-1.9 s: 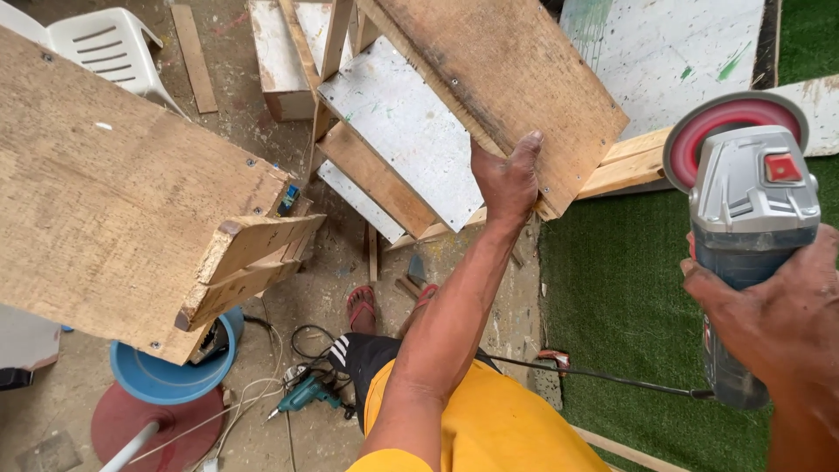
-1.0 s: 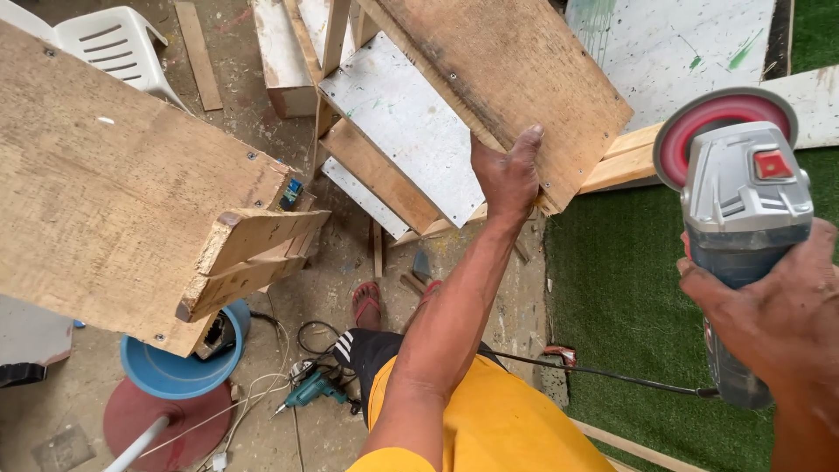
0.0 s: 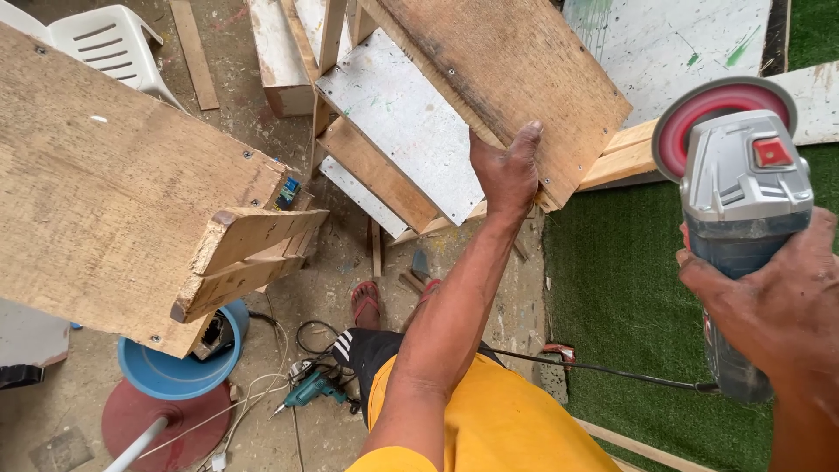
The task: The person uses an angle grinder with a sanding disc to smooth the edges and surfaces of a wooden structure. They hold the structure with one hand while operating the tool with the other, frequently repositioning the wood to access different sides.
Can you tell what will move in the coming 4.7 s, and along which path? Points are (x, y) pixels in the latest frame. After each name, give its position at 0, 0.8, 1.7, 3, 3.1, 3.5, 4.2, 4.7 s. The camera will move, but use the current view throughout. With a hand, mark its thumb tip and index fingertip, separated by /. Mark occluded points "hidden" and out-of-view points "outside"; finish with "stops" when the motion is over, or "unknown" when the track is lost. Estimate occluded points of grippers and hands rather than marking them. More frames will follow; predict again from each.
angle grinder with red sanding disc: (741, 228) (739, 227) (748, 222) (655, 280) (668, 276) (763, 262) (800, 168) (795, 168)
wooden rack with white and plywood shelves: (446, 105) (446, 108) (442, 121) (464, 41) (479, 52) (536, 90) (499, 93) (494, 98)
left hand: (533, 123)/(498, 101) (533, 125)/(497, 103) (524, 139)/(489, 115) outside outside/(411, 1) (602, 76)/(568, 67) (619, 61)/(589, 53) (621, 66)/(593, 61)
right hand: (677, 259)/(764, 207) (683, 248)/(702, 217) (689, 243)/(722, 202) (634, 290)/(632, 281) (643, 287)/(650, 272) (711, 274)/(756, 250) (741, 176)/(831, 165) (739, 182)/(822, 173)

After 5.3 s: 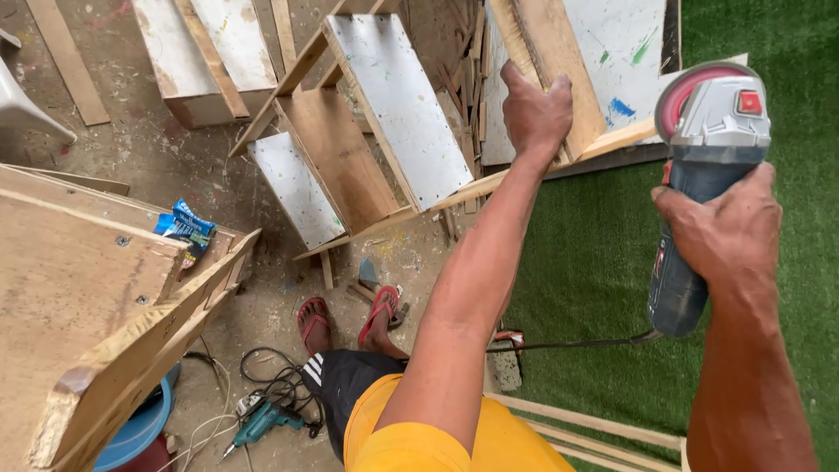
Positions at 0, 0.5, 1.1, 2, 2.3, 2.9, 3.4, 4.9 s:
angle grinder with red sanding disc: (708, 177) (720, 169) (711, 181) (712, 177) (704, 171) (716, 175) (716, 184) (694, 206)
wooden rack with white and plywood shelves: (430, 111) (420, 114) (422, 117) (410, 119) (408, 119) (413, 120) (412, 124) (395, 134)
left hand: (557, 78)/(530, 74) (541, 81)/(515, 73) (543, 84)/(517, 79) (532, 84)/(501, 78) (530, 81)/(496, 75) (531, 89)/(506, 82) (525, 92)/(497, 85) (490, 109)/(439, 93)
right hand: (665, 188)/(733, 174) (675, 185)/(740, 164) (665, 199)/(732, 172) (664, 195)/(699, 162) (659, 191)/(712, 170) (667, 190)/(716, 164) (666, 194)/(707, 164) (653, 216)/(695, 178)

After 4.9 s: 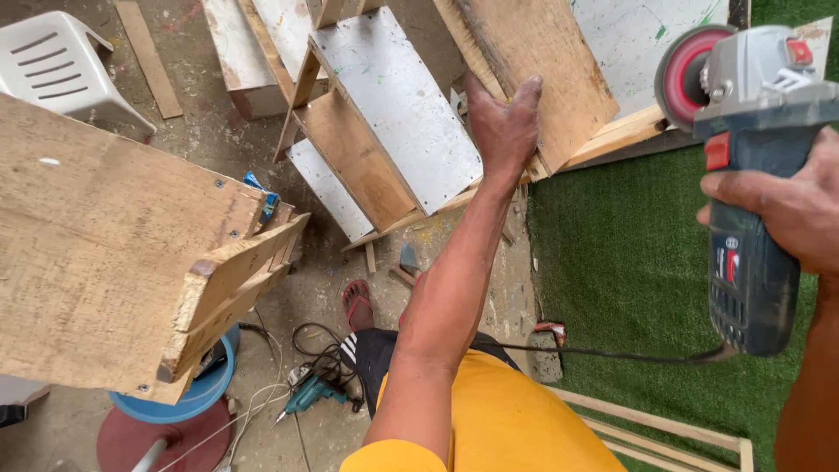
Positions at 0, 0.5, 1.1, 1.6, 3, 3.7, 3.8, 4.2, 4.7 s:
angle grinder with red sanding disc: (755, 164) (736, 176) (730, 175) (742, 156) (758, 161) (749, 172) (739, 186) (736, 190) (734, 202)
wooden rack with white and plywood shelves: (439, 105) (429, 113) (433, 112) (437, 106) (435, 102) (429, 108) (430, 108) (427, 112) (421, 119)
left hand: (534, 74)/(483, 63) (519, 88)/(487, 81) (530, 75)/(473, 54) (545, 65)/(516, 71) (543, 65)/(494, 51) (529, 76)/(485, 63) (529, 75)/(481, 61) (517, 86)/(488, 82) (494, 102)/(444, 95)
right hand: (709, 176)/(758, 135) (682, 189)/(704, 151) (675, 190)/(703, 150) (695, 182)/(784, 145) (697, 181)/(720, 150) (691, 190)/(714, 160) (682, 198)/(700, 168) (679, 204)/(728, 162) (676, 213)/(733, 158)

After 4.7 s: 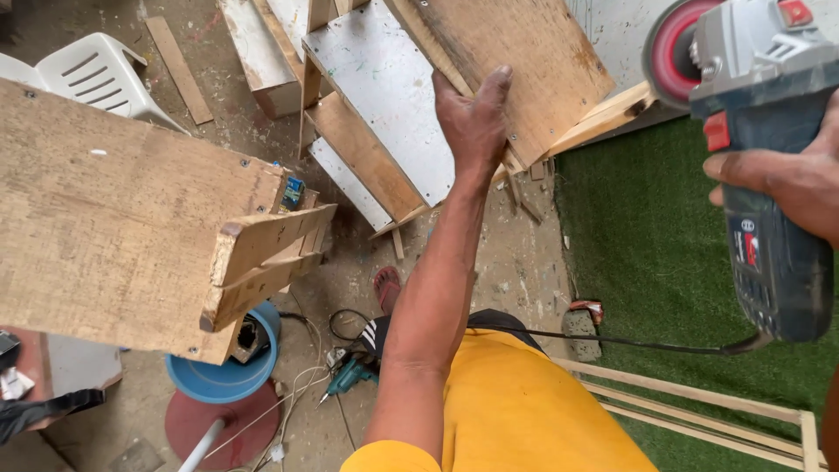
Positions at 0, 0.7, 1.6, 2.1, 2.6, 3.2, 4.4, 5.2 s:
angle grinder with red sanding disc: (771, 144) (622, 277) (626, 240) (628, 215) (696, 149) (700, 131) (672, 162) (682, 213)
wooden rack with white and plywood shelves: (433, 92) (378, 20) outside outside (493, 6) (508, 5) (458, 26) (461, 45)
left hand: (504, 66)/(455, 66) outside outside outside outside outside (468, 18)/outside (455, 49)/(399, 7)
right hand: (705, 162)/(770, 97) (615, 282)/(600, 278) unknown

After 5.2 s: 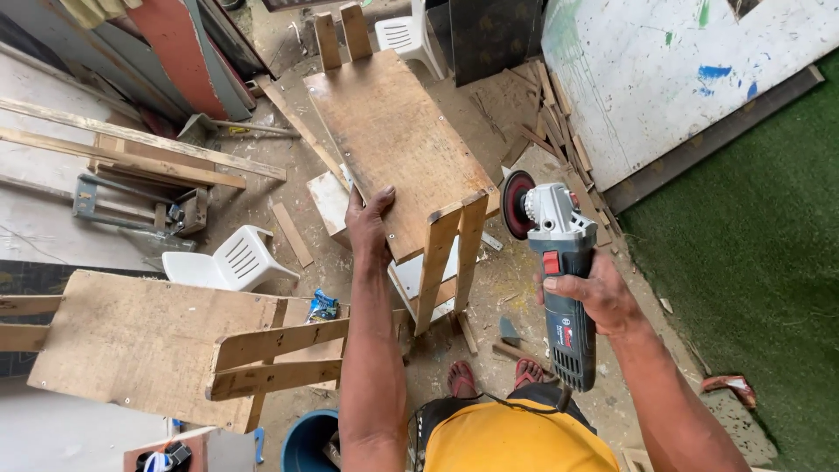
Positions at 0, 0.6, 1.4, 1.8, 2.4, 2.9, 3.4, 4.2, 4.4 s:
angle grinder with red sanding disc: (564, 265) (559, 289) (655, 308) (670, 302) (710, 309) (739, 336) (766, 359) (778, 362) (796, 377)
wooden rack with white and plywood shelves: (404, 184) (398, 191) (449, 173) (471, 179) (488, 188) (498, 189) (508, 192) (528, 192) (530, 191)
left hand: (393, 190)/(361, 175) (384, 204)/(356, 189) (483, 183)/(450, 165) (520, 191)/(468, 174) (569, 200)/(520, 187) (588, 207)/(535, 192) (597, 213)/(547, 200) (618, 226)/(568, 209) (606, 223)/(583, 226)
right hand: (541, 283)/(540, 272) (545, 311)/(540, 298) (615, 328)/(653, 290) (637, 322)/(682, 298) (660, 326)/(735, 314) (684, 342)/(764, 342) (708, 359)/(787, 364) (709, 353)/(772, 362) (740, 379)/(773, 370)

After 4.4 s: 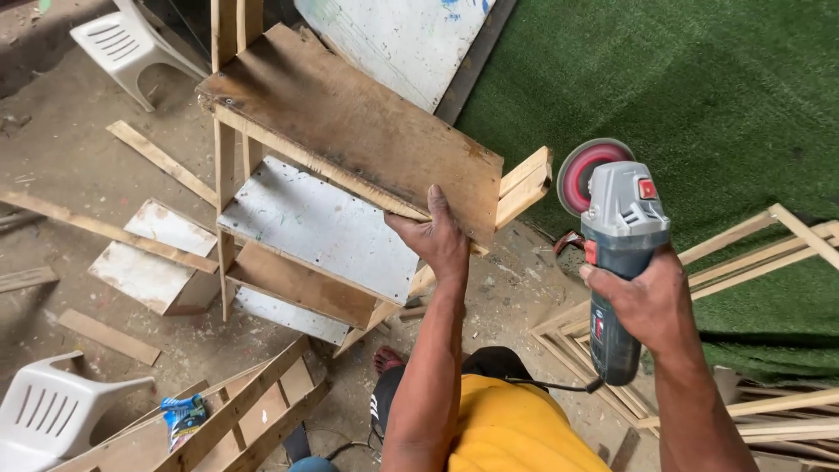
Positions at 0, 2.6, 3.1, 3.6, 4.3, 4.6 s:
angle grinder with red sanding disc: (619, 249) hidden (549, 250) (538, 309) (667, 375) (625, 358)
wooden rack with white and plywood shelves: (343, 186) (311, 206) (250, 271) (346, 207) (452, 199) (466, 215)
left hand: (430, 188)/(411, 197) (346, 214)/(368, 183) (327, 362)/(332, 363) (366, 305)/(342, 313) (527, 301)/(492, 324) (539, 313)/(517, 331)

